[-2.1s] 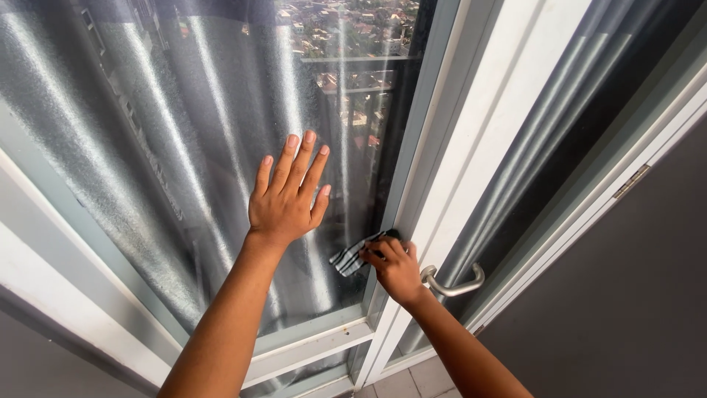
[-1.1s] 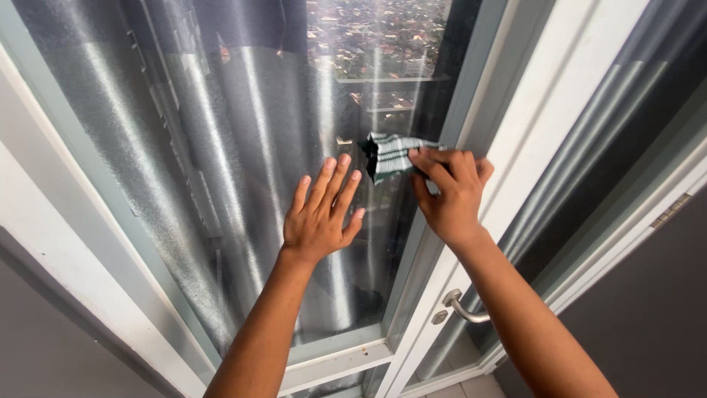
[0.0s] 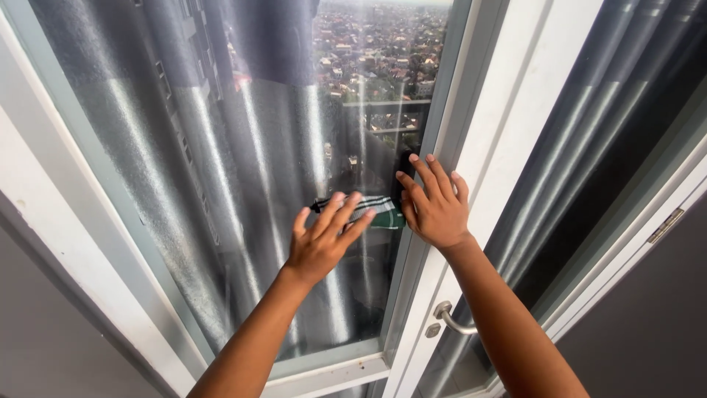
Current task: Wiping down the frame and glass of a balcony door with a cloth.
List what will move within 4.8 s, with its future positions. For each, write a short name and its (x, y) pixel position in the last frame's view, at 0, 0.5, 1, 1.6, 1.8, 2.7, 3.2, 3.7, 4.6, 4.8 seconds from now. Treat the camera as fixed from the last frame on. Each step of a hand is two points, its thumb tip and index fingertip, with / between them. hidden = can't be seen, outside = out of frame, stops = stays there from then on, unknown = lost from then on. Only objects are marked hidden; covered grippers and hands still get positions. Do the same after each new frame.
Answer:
green and white plaid cloth: (365, 211) (372, 211) (363, 228) (363, 184) (361, 183) (364, 170) (378, 244) (379, 235) (387, 175) (394, 153)
left hand: (350, 222)/(365, 207) (360, 224)/(373, 212) (355, 239)/(368, 229) (349, 199)/(361, 183) (349, 195)/(361, 180) (350, 185)/(366, 170) (370, 259)/(387, 248) (366, 247)/(384, 236) (374, 191)/(395, 175) (381, 168)/(402, 148)
right hand: (408, 191)/(402, 172) (420, 188)/(405, 167) (425, 190)/(406, 171) (433, 194)/(431, 166) (436, 199)/(434, 169) (434, 212)/(422, 185) (432, 218)/(445, 193) (431, 220)/(444, 196) stops

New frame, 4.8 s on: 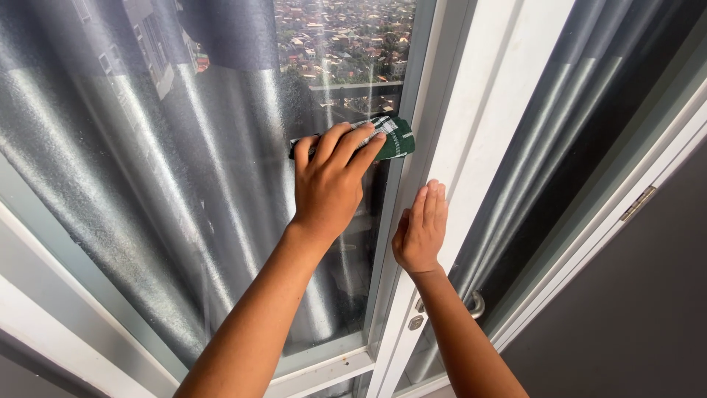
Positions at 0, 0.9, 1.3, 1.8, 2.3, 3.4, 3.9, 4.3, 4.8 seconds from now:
green and white plaid cloth: (370, 139) (351, 159) (355, 215) (341, 186) (346, 218) (338, 238) (302, 173) (330, 268) (264, 236)
left hand: (357, 157)/(380, 133) (336, 182)/(357, 162) (346, 227)/(363, 213) (329, 204)/(346, 187) (333, 232)/(352, 217) (329, 253)/(343, 238) (287, 193)/(307, 173) (323, 278)/(339, 267) (261, 245)/(264, 224)
right hand: (411, 211)/(424, 186) (410, 212)/(422, 185) (411, 213)/(422, 187) (409, 216)/(398, 189) (399, 216)/(384, 195) (389, 219)/(376, 202) (388, 220)/(374, 203) (389, 222)/(377, 203) (282, 257)/(269, 220)

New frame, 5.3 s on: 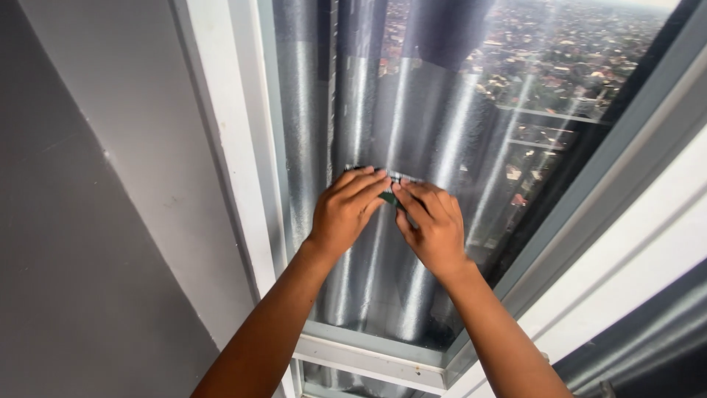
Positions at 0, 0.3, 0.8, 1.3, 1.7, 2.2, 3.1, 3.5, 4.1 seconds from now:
green and white plaid cloth: (390, 188) (373, 241) (358, 149) (299, 209) (306, 261) (308, 148) (358, 160) (354, 193) (400, 213)
left hand: (382, 199)/(386, 178) (367, 250)/(370, 232) (268, 219)/(258, 185) (238, 231)/(250, 178) (238, 242)/(249, 192) (239, 239)/(252, 188) (282, 238)/(294, 197) (326, 227)/(338, 201) (351, 212)/(361, 184)
right hand: (400, 212)/(395, 188) (381, 259)/(377, 241) (383, 185)/(362, 167) (320, 227)/(298, 216) (329, 271)/(305, 260) (330, 176)/(308, 159) (373, 190)/(353, 175) (375, 215)/(356, 201) (425, 226)/(406, 218)

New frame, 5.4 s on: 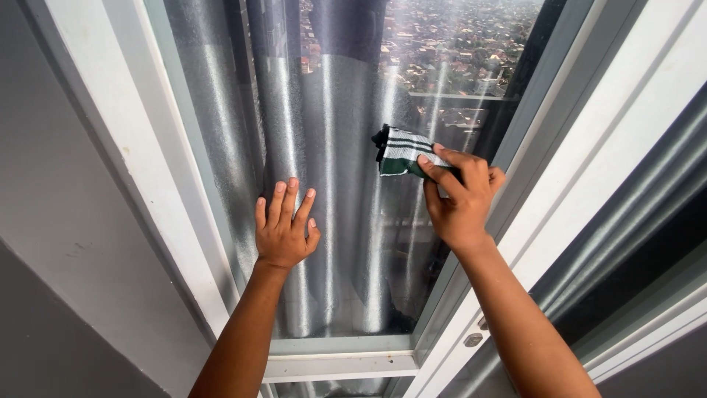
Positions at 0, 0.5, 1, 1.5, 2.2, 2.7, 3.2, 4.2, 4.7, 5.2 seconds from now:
green and white plaid cloth: (414, 153) (383, 224) (456, 143) (453, 175) (404, 265) (349, 215) (304, 286) (246, 276) (276, 292) (343, 217)
left hand: (309, 216)/(309, 187) (315, 214)/(312, 183) (404, 201)/(417, 167) (436, 198)/(438, 173) (397, 277)/(396, 264) (341, 232)/(344, 212) (299, 297)/(301, 285) (240, 293)/(241, 279) (273, 301)/(271, 288) (337, 230)/(334, 215)
right hand: (427, 178)/(417, 166) (401, 233)/(387, 224) (470, 161)/(458, 150) (466, 193)/(461, 180) (420, 279)/(411, 269) (368, 239)/(356, 226) (320, 299)/(306, 293) (266, 295)/(249, 288) (298, 297)/(279, 292) (372, 232)/(350, 219)

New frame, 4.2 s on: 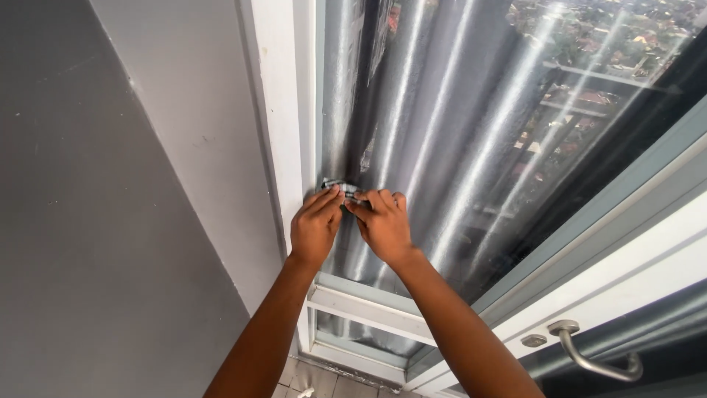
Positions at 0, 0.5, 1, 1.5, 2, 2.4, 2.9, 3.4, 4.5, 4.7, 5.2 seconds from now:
green and white plaid cloth: (346, 192) (365, 217) (470, 158) (490, 231) (576, 192) (584, 203) (590, 200) (598, 204) (596, 208) (602, 205) (674, 143)
left hand: (337, 206)/(341, 193) (359, 225)/(362, 212) (457, 170)/(461, 153) (476, 236)/(483, 224) (550, 194)/(579, 176) (559, 200)/(594, 183) (559, 210)/(589, 197) (575, 211)/(601, 196) (572, 209)/(591, 199) (575, 207)/(600, 196) (642, 147)/(674, 129)
right hand: (358, 215)/(346, 204) (385, 228)/(369, 218) (498, 183)/(480, 161) (504, 247)/(493, 232) (588, 208)/(574, 187) (579, 205)/(602, 185) (582, 210)/(613, 191) (586, 210)/(621, 191) (593, 215)/(625, 193) (606, 218)/(623, 202) (690, 163)/(699, 130)

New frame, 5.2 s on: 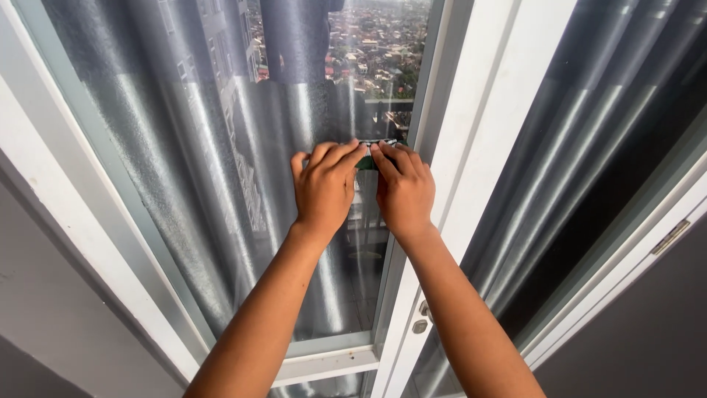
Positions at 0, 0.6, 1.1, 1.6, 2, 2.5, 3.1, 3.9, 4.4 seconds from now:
green and white plaid cloth: (368, 155) (375, 136) (368, 163) (363, 195) (335, 121) (321, 178) (321, 221) (326, 146) (321, 171)
left hand: (354, 163)/(362, 146) (357, 145)/(370, 125) (352, 171)/(364, 157) (349, 200)/(360, 185) (325, 126)/(333, 109) (311, 187)/(315, 175) (305, 234)/(312, 223) (311, 150)/(317, 128) (303, 183)/(311, 165)
right hand: (384, 164)/(373, 143) (387, 146)/(376, 123) (385, 173)/(373, 155) (381, 202)/(368, 184) (358, 128)/(344, 103) (352, 190)/(326, 166) (345, 234)/(323, 214) (348, 154)/(326, 129) (341, 182)/(323, 167)

